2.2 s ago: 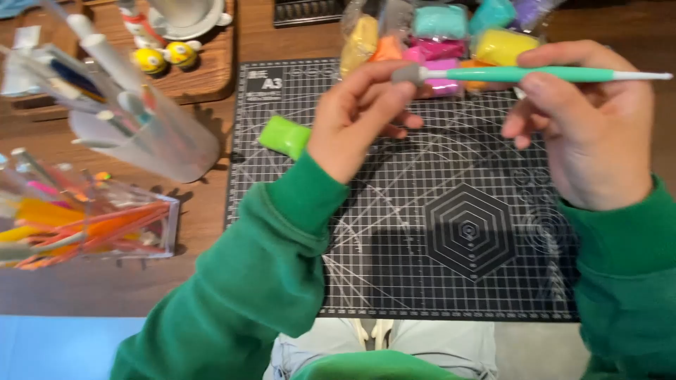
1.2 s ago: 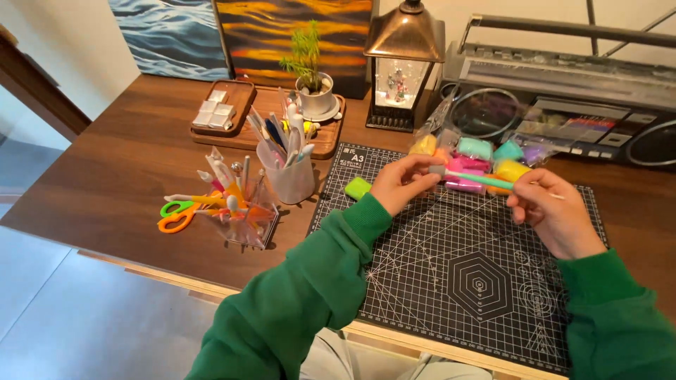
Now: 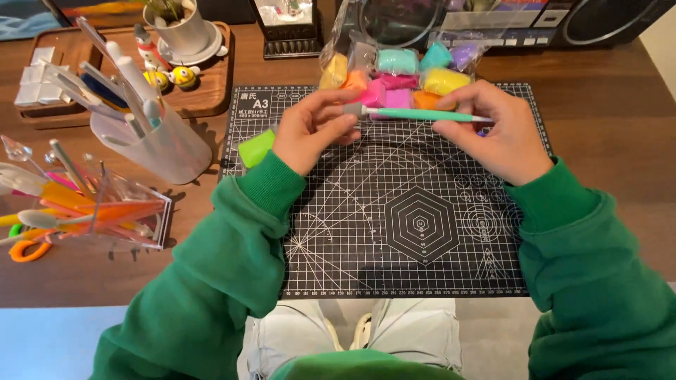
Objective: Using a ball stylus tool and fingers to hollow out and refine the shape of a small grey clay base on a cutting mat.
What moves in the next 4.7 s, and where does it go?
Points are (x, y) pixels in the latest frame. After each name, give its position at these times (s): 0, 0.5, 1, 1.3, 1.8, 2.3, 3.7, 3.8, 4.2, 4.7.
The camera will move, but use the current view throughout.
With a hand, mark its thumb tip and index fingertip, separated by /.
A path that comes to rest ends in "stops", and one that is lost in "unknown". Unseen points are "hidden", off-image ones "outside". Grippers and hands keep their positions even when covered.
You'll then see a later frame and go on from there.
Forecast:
mint green ball stylus: (425, 114) (419, 124) (413, 124) (410, 122) stops
left hand: (355, 120)/(357, 92) (356, 125)/(358, 103) (353, 128)/(358, 104) (353, 129)/(357, 102) (351, 124)/(358, 100) (352, 126)/(357, 100) (358, 133)/(357, 104) stops
right hand: (438, 124)/(443, 103) (435, 123)/(439, 107) (442, 120)/(439, 121) stops

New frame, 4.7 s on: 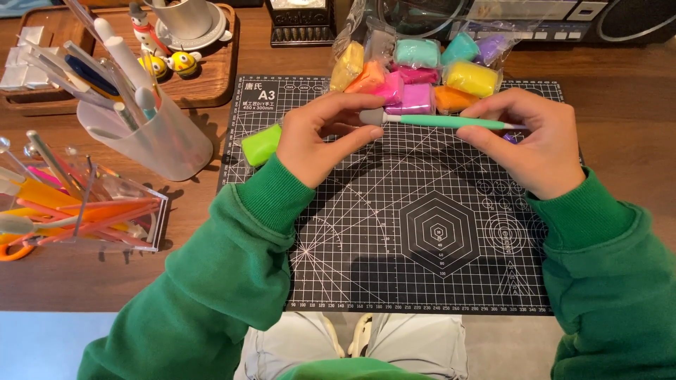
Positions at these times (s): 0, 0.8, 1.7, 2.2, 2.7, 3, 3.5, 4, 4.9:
small grey clay piece: (371, 117) (362, 103) (360, 118) (376, 125) (384, 131) (371, 119) (364, 115) (380, 127) (385, 127)
mint green ball stylus: (452, 122) (465, 114) (418, 140) (426, 156) (426, 156) (426, 156) (383, 127) (403, 121) (403, 121)
left hand: (378, 132)/(379, 100) (371, 118)/(371, 88) (349, 94)/(382, 124) (372, 125)/(382, 114) (376, 128)/(387, 119) (359, 109)/(376, 110) (352, 105)/(371, 105) (373, 126)/(380, 117) (378, 138)/(388, 117)
right hand: (461, 131)/(467, 114) (471, 122)/(484, 105) (422, 144)/(422, 134) (430, 138)/(435, 113) (388, 150)/(399, 125) (368, 206)/(378, 165) (389, 136)/(387, 129) (390, 140)/(393, 126) (390, 138)/(400, 122)

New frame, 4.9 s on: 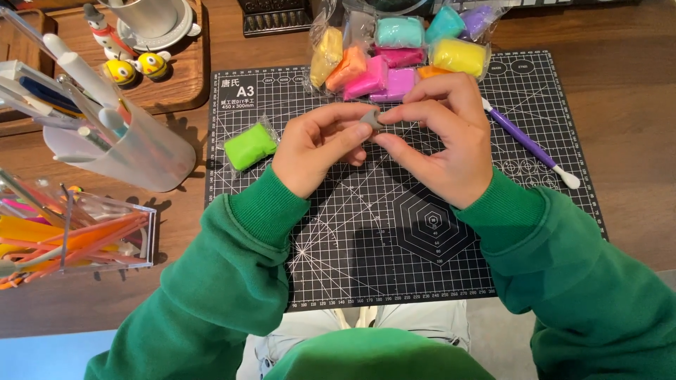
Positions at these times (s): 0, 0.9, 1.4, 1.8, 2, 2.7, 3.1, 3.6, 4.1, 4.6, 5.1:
right hand: (377, 133)/(386, 116) (379, 131)/(386, 120) (379, 129)/(389, 121) (381, 130)/(389, 121) (382, 128)/(389, 118) (382, 130)/(390, 124) (383, 129)/(389, 118) (391, 124)/(396, 113) (393, 130)/(398, 112) stops

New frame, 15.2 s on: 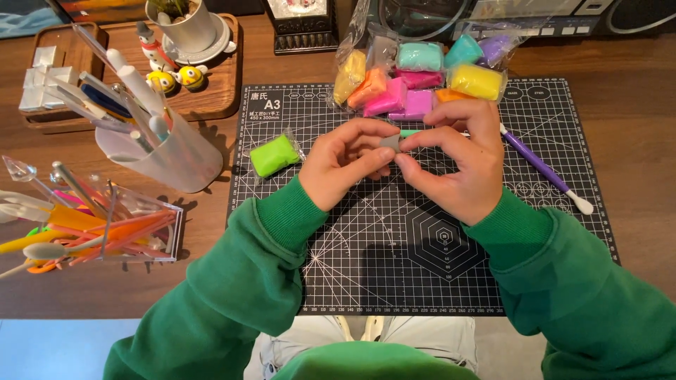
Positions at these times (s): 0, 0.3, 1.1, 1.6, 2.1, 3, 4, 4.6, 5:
left hand: (388, 156)/(396, 132) (387, 157)/(394, 134) (386, 152)/(396, 129) (385, 152)/(398, 134) (386, 152)/(400, 135) (383, 146)/(399, 137) (385, 148)/(403, 139) (382, 154)/(408, 132) (382, 152)/(396, 145)
right hand: (398, 150)/(407, 145) (399, 150)/(406, 144) (398, 150)/(406, 146) (395, 154)/(406, 143) (397, 150)/(406, 145) (397, 152)/(406, 147) (396, 152)/(403, 148) (407, 167)/(424, 144) (397, 167)/(413, 124)

